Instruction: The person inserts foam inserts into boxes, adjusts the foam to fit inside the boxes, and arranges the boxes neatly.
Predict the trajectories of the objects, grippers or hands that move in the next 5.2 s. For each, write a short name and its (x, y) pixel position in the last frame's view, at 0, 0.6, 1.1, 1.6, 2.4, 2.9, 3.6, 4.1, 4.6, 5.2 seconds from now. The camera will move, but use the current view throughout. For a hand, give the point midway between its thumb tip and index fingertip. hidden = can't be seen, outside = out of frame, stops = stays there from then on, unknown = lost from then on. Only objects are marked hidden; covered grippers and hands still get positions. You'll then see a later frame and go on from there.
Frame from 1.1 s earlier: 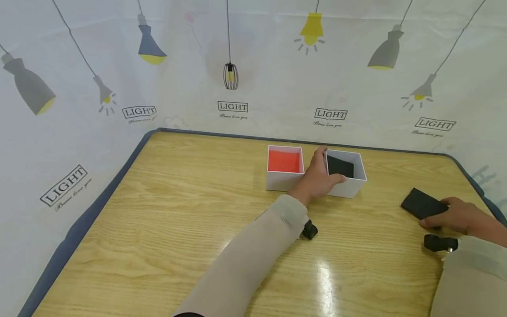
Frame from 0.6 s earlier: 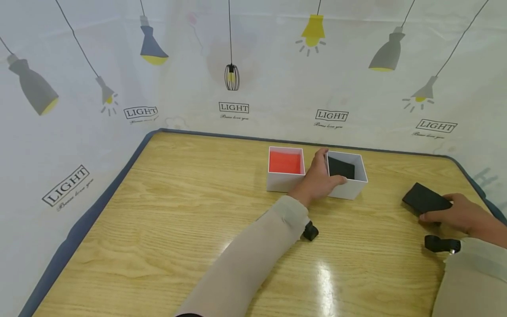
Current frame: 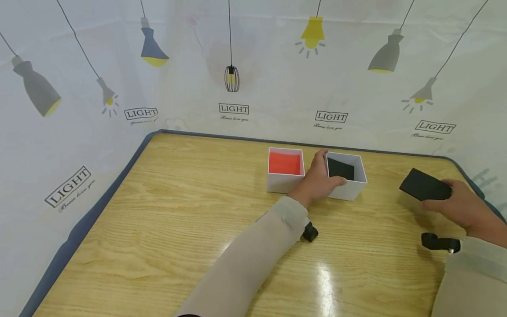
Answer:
black foam insert: (425, 187) (418, 173) (410, 165) (398, 164) (379, 163) (370, 162) (359, 160) (349, 163) stops
right hand: (427, 188) (416, 172) (408, 165) (399, 164) (383, 162) (374, 162) (365, 160) (357, 162) stops

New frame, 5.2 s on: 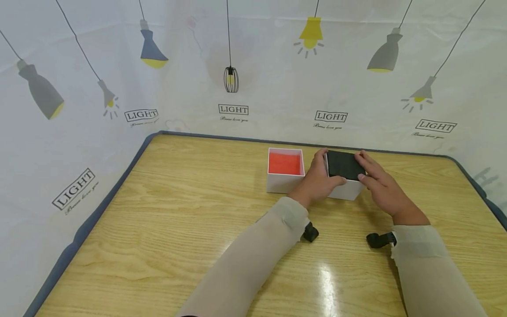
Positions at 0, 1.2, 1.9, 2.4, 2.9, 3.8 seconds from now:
black foam insert: (346, 166) (344, 165) (337, 164) (336, 165) (337, 165) hidden
right hand: (354, 162) (340, 168) (333, 169) (330, 172) (331, 174) unknown

